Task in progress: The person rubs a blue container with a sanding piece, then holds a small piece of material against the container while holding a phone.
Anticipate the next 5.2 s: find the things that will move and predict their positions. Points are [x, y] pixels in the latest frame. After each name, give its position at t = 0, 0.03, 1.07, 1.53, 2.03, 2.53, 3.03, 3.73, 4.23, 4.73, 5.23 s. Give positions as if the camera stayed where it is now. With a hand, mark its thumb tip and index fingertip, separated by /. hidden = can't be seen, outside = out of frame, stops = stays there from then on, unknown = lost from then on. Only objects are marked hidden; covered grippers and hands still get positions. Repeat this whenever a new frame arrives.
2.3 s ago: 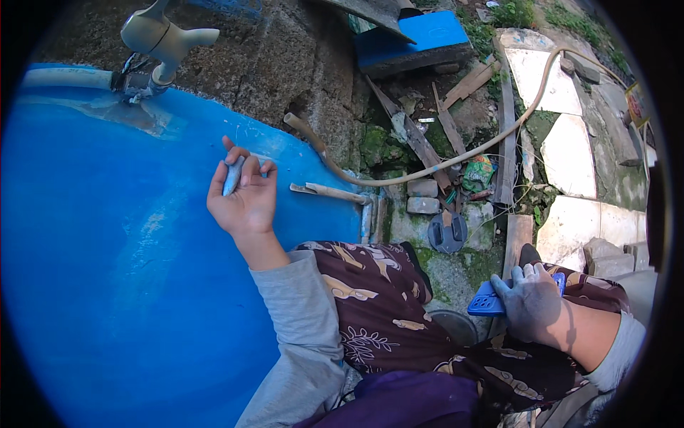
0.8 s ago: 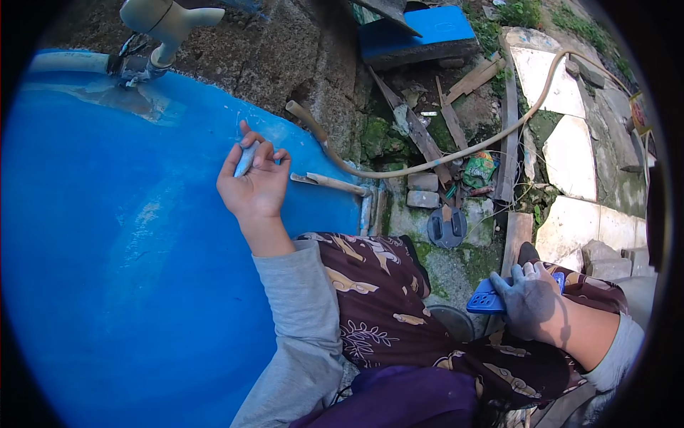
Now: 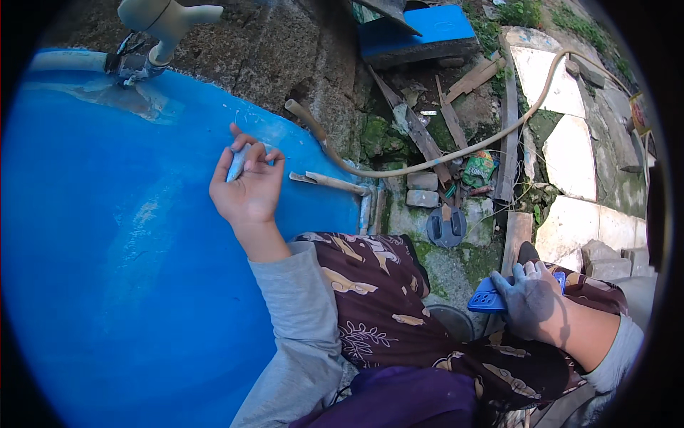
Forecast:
small light blue sanding piece: [236, 166] [233, 166] [266, 148] [244, 160] [225, 168] [252, 153] [263, 147] [256, 149] [266, 147] [259, 149] [237, 160]
left hand: [237, 147]/[241, 122] [232, 149]/[235, 124] [260, 135]/[268, 113] [237, 145]/[242, 122] [231, 145]/[235, 121] [240, 143]/[246, 121] [256, 136]/[262, 114] [249, 136]/[256, 113] [253, 136]/[259, 113] [241, 143]/[246, 119] [232, 144]/[237, 119]

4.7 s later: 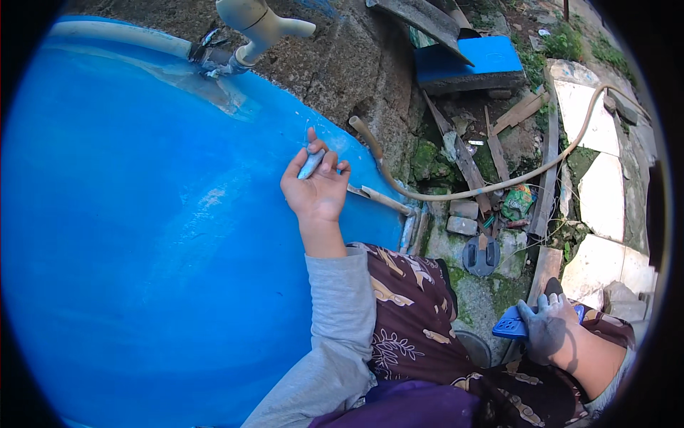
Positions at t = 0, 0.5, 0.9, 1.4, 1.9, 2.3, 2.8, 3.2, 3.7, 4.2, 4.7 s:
small light blue sanding piece: [311, 165] [290, 172] [285, 174] [296, 168] [318, 160] [318, 162] [310, 169] [312, 168] [283, 178] [298, 171] [309, 168]
left hand: [294, 157]/[301, 136] [286, 156]/[293, 134] [283, 155]/[289, 133] [291, 152]/[299, 130] [300, 154]/[307, 134] [312, 149]/[319, 131] [304, 157]/[311, 139] [306, 154]/[313, 136] [285, 161]/[290, 140] [290, 158]/[294, 137] [300, 156]/[307, 137]

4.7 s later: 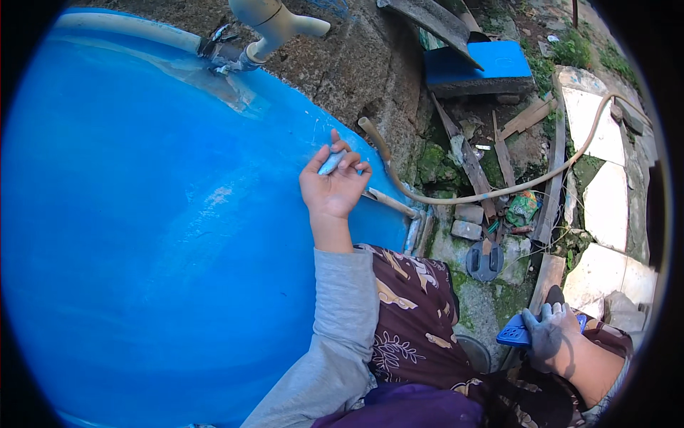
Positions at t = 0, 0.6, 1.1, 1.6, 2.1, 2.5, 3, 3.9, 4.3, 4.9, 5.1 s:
small light blue sanding piece: [331, 163] [312, 172] [305, 168] [332, 163] [341, 160] [329, 164] [307, 172] [313, 166] [301, 171] [355, 136] [314, 132]
left hand: [323, 150]/[331, 132] [311, 154]/[318, 134] [305, 151]/[312, 130] [322, 147]/[331, 129] [335, 146]/[345, 129] [320, 150]/[328, 132] [311, 152]/[319, 133] [314, 149]/[321, 131] [300, 155]/[306, 136] [350, 123]/[359, 110] [316, 118]/[323, 102]

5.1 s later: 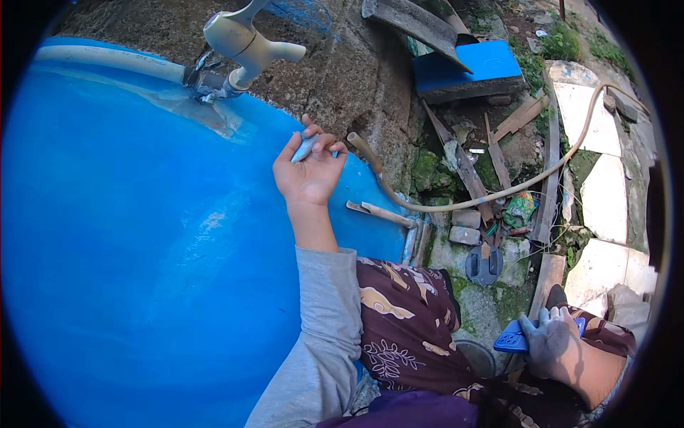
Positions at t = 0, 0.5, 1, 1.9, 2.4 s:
small light blue sanding piece: [303, 149] [325, 167] [332, 164] [322, 171] [333, 163]
left hand: [305, 134]/[310, 117] [323, 147]/[333, 131] [318, 153]/[326, 136] [317, 156]/[323, 140] [323, 150]/[332, 136]

